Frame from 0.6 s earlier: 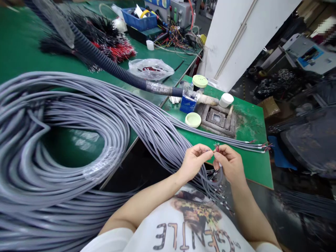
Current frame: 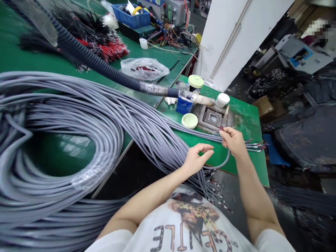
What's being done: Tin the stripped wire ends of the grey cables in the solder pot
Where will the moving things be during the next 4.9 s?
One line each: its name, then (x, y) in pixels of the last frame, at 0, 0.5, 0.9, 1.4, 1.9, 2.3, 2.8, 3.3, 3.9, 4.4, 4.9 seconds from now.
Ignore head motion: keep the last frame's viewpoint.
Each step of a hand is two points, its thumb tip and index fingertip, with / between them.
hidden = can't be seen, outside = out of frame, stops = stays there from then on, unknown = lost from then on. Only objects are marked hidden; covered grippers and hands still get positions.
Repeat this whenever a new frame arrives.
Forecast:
grey cable with stripped coloured wire ends: (228, 150) (230, 135) (229, 133) (231, 133) (234, 157) (234, 166) (231, 171) (231, 170) (245, 192) (233, 196) (240, 178)
left hand: (213, 151)/(213, 149) (208, 152)/(210, 151) (208, 153)/(210, 151) (208, 153)/(210, 151) (208, 154)/(210, 152) (209, 155)/(210, 153) (209, 154)/(209, 154) (209, 155)/(209, 154) (210, 153)/(211, 153) (223, 144)/(221, 143) (211, 174)/(212, 173)
right hand: (219, 132)/(222, 136) (218, 119)/(223, 122) (217, 119)/(220, 122) (219, 117)/(221, 120) (227, 141)/(228, 124) (229, 149)/(228, 130) (227, 154)/(230, 133) (228, 153)/(230, 133) (259, 178)/(263, 165) (233, 179)/(224, 175) (240, 166)/(228, 165)

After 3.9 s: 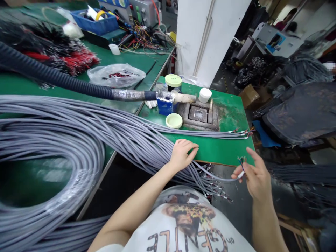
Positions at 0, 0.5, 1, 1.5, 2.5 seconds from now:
grey cable with stripped coloured wire ends: (234, 179) (225, 185) (224, 167) (206, 166) (200, 163)
left hand: (197, 149)/(198, 148) (210, 137)/(208, 137) (198, 169)/(199, 167) (196, 152)/(198, 151) (190, 147)/(187, 149)
right hand: (244, 163)/(248, 150) (222, 169)/(215, 167) (222, 155)/(213, 157) (201, 162)/(196, 166) (195, 159)/(192, 164)

